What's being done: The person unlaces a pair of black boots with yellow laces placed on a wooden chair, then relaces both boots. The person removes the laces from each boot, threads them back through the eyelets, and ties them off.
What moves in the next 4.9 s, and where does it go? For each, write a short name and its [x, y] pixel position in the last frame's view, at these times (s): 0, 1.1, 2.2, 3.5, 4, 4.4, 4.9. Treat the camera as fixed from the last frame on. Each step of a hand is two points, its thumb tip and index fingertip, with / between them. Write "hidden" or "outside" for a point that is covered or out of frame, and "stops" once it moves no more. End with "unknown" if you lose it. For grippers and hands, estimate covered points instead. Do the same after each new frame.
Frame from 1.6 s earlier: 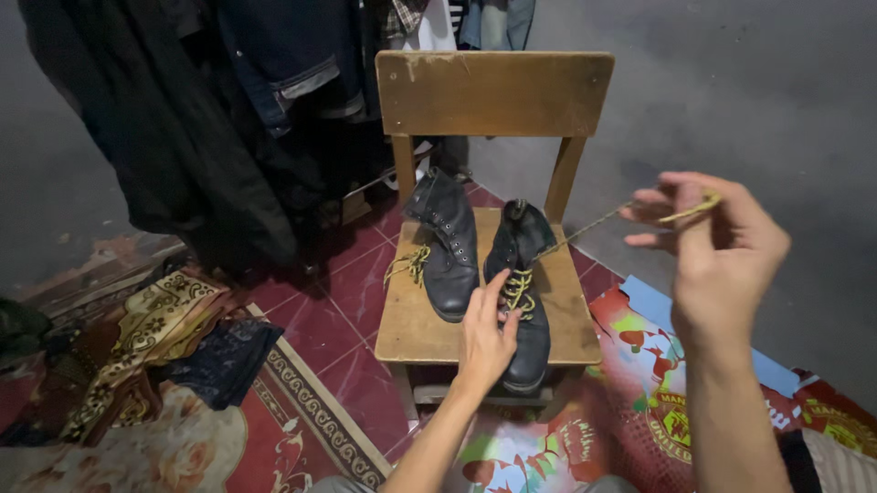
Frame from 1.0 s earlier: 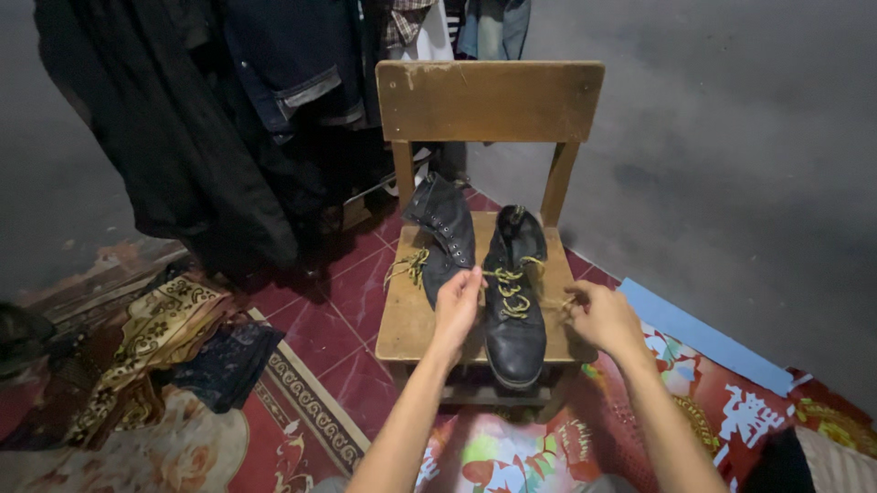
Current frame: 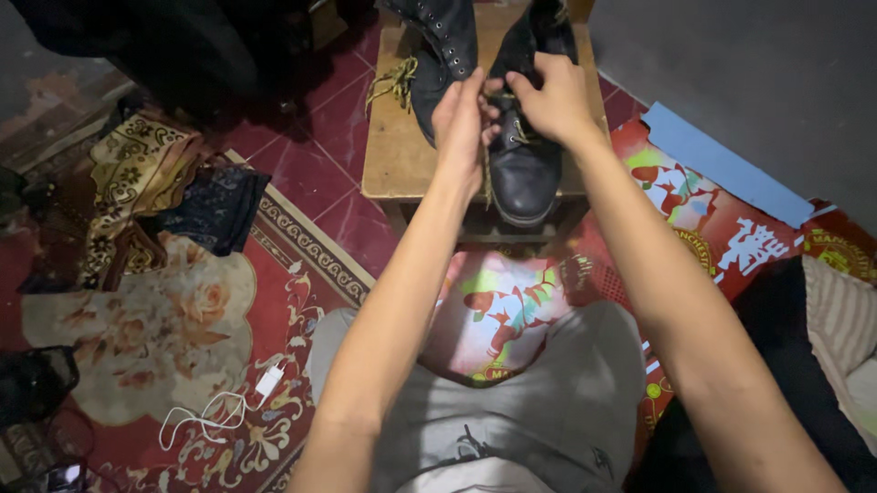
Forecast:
yellow bootlace: [507, 123] [502, 113] [527, 119] [530, 120] [529, 120] [526, 118] [528, 112]
left hand: [477, 71]/[486, 84] [388, 23]/[373, 2] [507, 95]/[506, 84] [520, 73]/[511, 61] [517, 79]/[513, 68] [515, 74]/[510, 70] [529, 66]/[508, 55]
right hand: [511, 76]/[523, 72] [518, 80]/[533, 83] [545, 78]/[546, 80] [534, 76]/[536, 75] [531, 79]/[533, 73] [533, 77]/[529, 68] [547, 35]/[547, 35]

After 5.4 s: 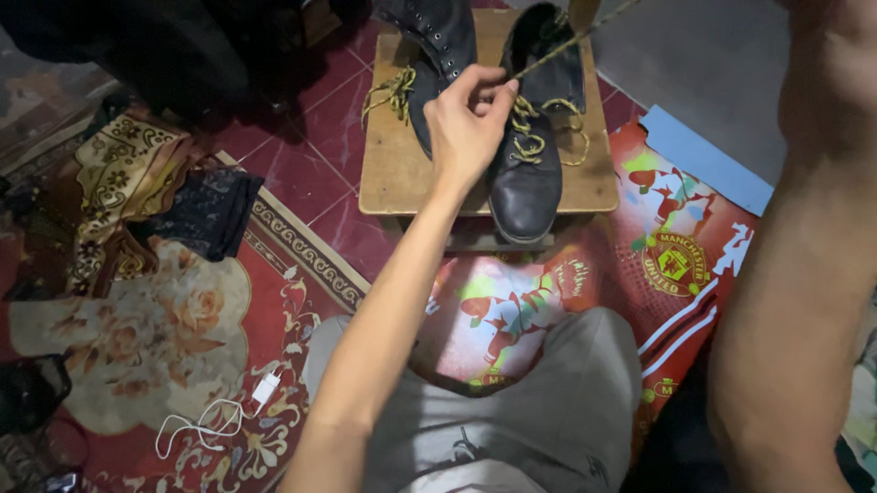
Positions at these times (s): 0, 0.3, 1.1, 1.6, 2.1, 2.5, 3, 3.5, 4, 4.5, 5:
black leather boot: [530, 130] [533, 127] [525, 126] [517, 126] [516, 126] [515, 126] [514, 129] [513, 128] [528, 125] [512, 138] [509, 141]
left hand: [511, 83]/[501, 75] [512, 87]/[508, 81] [507, 84]/[516, 47] [520, 122]/[522, 82] [513, 123]/[513, 81] [513, 123]/[513, 81] [511, 124]/[511, 81] [507, 123]/[512, 77] [513, 80]/[523, 50] [543, 60]/[516, 76] [505, 71]/[499, 67]
right hand: outside outside/[761, 10] [540, 101]/[555, 105] [523, 113]/[535, 102] [524, 112]/[531, 111] [526, 111]/[533, 112] [525, 112]/[534, 112] [530, 105]/[534, 103] [564, 59]/[575, 44] [534, 101]/[531, 93] [532, 151]/[545, 146]

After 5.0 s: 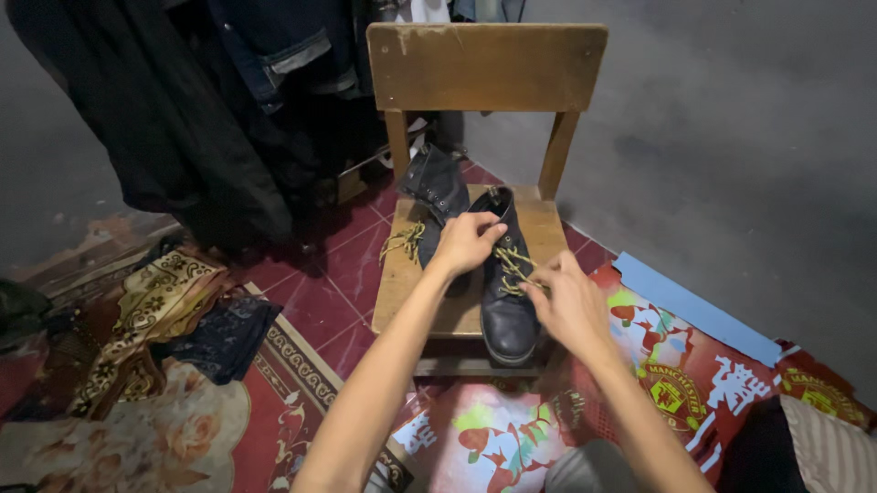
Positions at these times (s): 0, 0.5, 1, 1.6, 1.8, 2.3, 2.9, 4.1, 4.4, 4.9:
left hand: [502, 227]/[498, 224] [498, 242]/[496, 233] [503, 241]/[498, 230] [500, 238]/[502, 235] [503, 239]/[504, 235] [500, 236]/[499, 235] [499, 237]/[500, 234] [503, 210]/[497, 219] [517, 283]/[506, 278] [464, 214]/[469, 233]
right hand: [525, 287]/[535, 284] [631, 248]/[614, 268] [529, 236]/[530, 228] [518, 243]/[523, 238] [517, 244]/[522, 240] [519, 244]/[524, 241] [511, 243]/[519, 238] [551, 193]/[550, 186] [600, 165]/[585, 167] [520, 232]/[526, 222]

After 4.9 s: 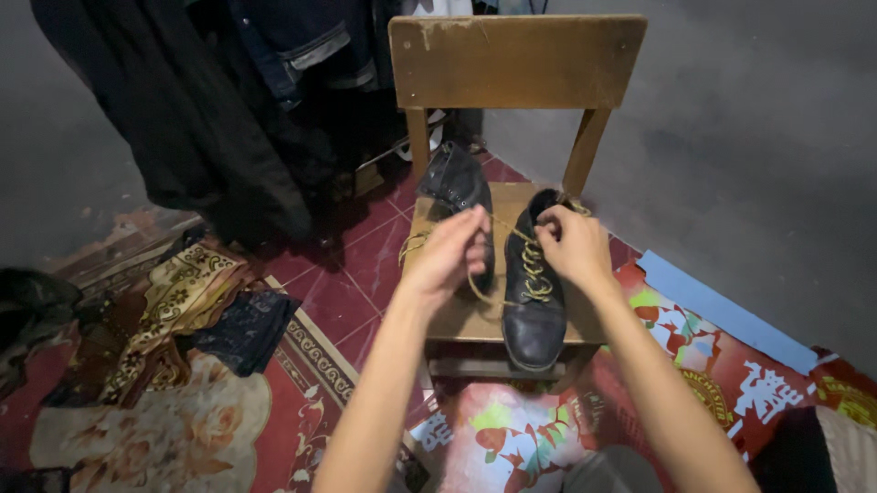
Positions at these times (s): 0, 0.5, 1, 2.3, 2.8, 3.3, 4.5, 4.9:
black leather boot: [534, 282] [539, 282] [539, 280] [540, 284] [538, 284] [543, 278] [534, 259] [544, 240]
yellow bootlace: [525, 267] [527, 256] [536, 266] [536, 274] [534, 272] [541, 253] [570, 195] [570, 195]
left hand: [482, 210]/[487, 230] [370, 149]/[397, 135] [400, 138]/[416, 129] [532, 241]/[528, 235] [533, 240]/[523, 234] [539, 277]/[519, 246] [554, 336]/[504, 277] [565, 321]/[514, 259]
right hand: [538, 228]/[544, 218] [548, 221]/[545, 221] [551, 240]/[555, 230] [543, 243]/[539, 241] [541, 242]/[539, 238] [636, 103]/[632, 106] [534, 211]/[537, 194] [549, 190]/[555, 180]

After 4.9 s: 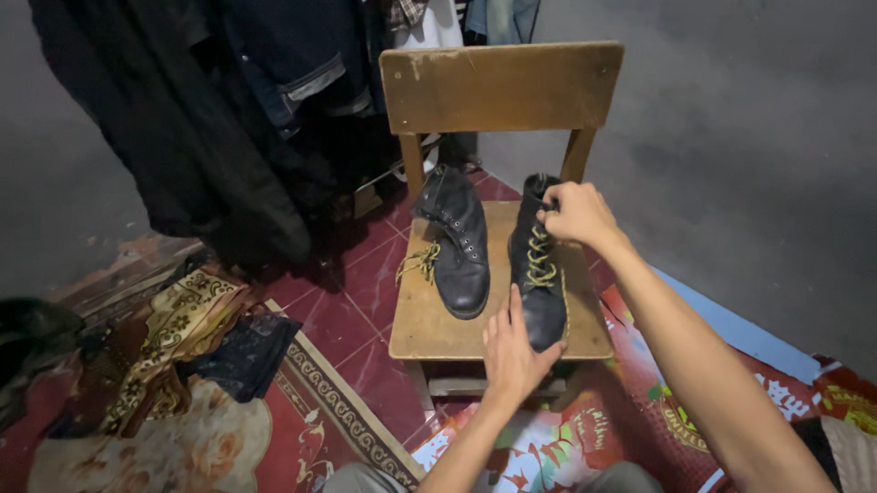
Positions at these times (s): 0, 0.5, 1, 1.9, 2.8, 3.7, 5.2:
black leather boot: [539, 266] [565, 243] [561, 230] [549, 247] stops
black leather boot: [456, 244] [456, 244] [456, 244] [456, 244] [456, 244] [456, 244] [454, 276]
left hand: [562, 348]/[509, 286] [590, 319]/[542, 261] [483, 287]/[482, 274] [437, 311]/[427, 282] [432, 306]/[423, 285] [437, 308]/[425, 285] [421, 303]/[419, 296]
right hand: [541, 216]/[546, 206] [570, 193]/[578, 186] [527, 255]/[544, 209] [447, 321]/[454, 289] [445, 322]/[452, 289] [449, 321]/[456, 289] [449, 331]/[460, 321]

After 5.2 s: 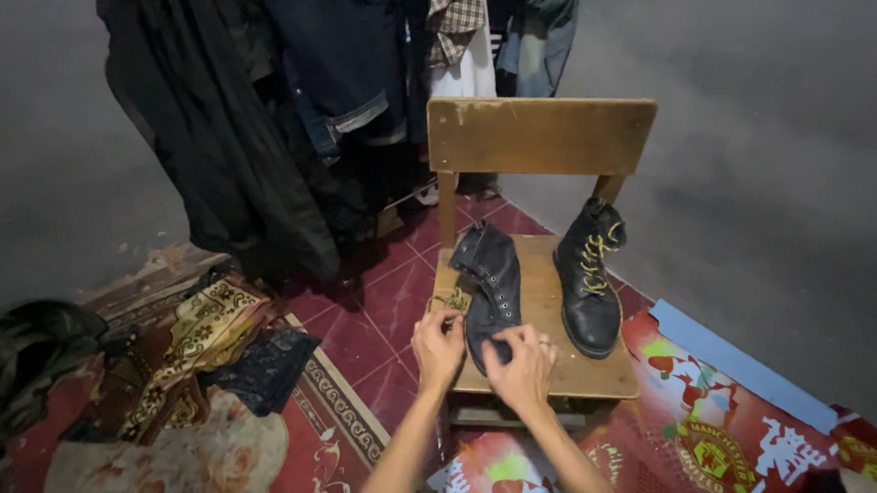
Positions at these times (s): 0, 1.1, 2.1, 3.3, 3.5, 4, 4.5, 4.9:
yellow bootlace: [451, 301] [451, 301] [451, 301] [451, 301] [451, 301] [451, 301] [490, 281] [500, 286]
left hand: [459, 319]/[457, 312] [486, 310]/[470, 293] [480, 306]/[482, 285] [474, 302]/[469, 280] [469, 304]/[472, 284] [471, 301]/[470, 280] [483, 255]/[486, 246] [441, 236]/[443, 237]
right hand: [486, 348]/[496, 338] [540, 236]/[538, 219] [493, 301]/[512, 257] [500, 310]/[489, 298] [495, 300]/[498, 304] [504, 294]/[506, 292] [493, 264]/[484, 246] [556, 255]/[547, 255]

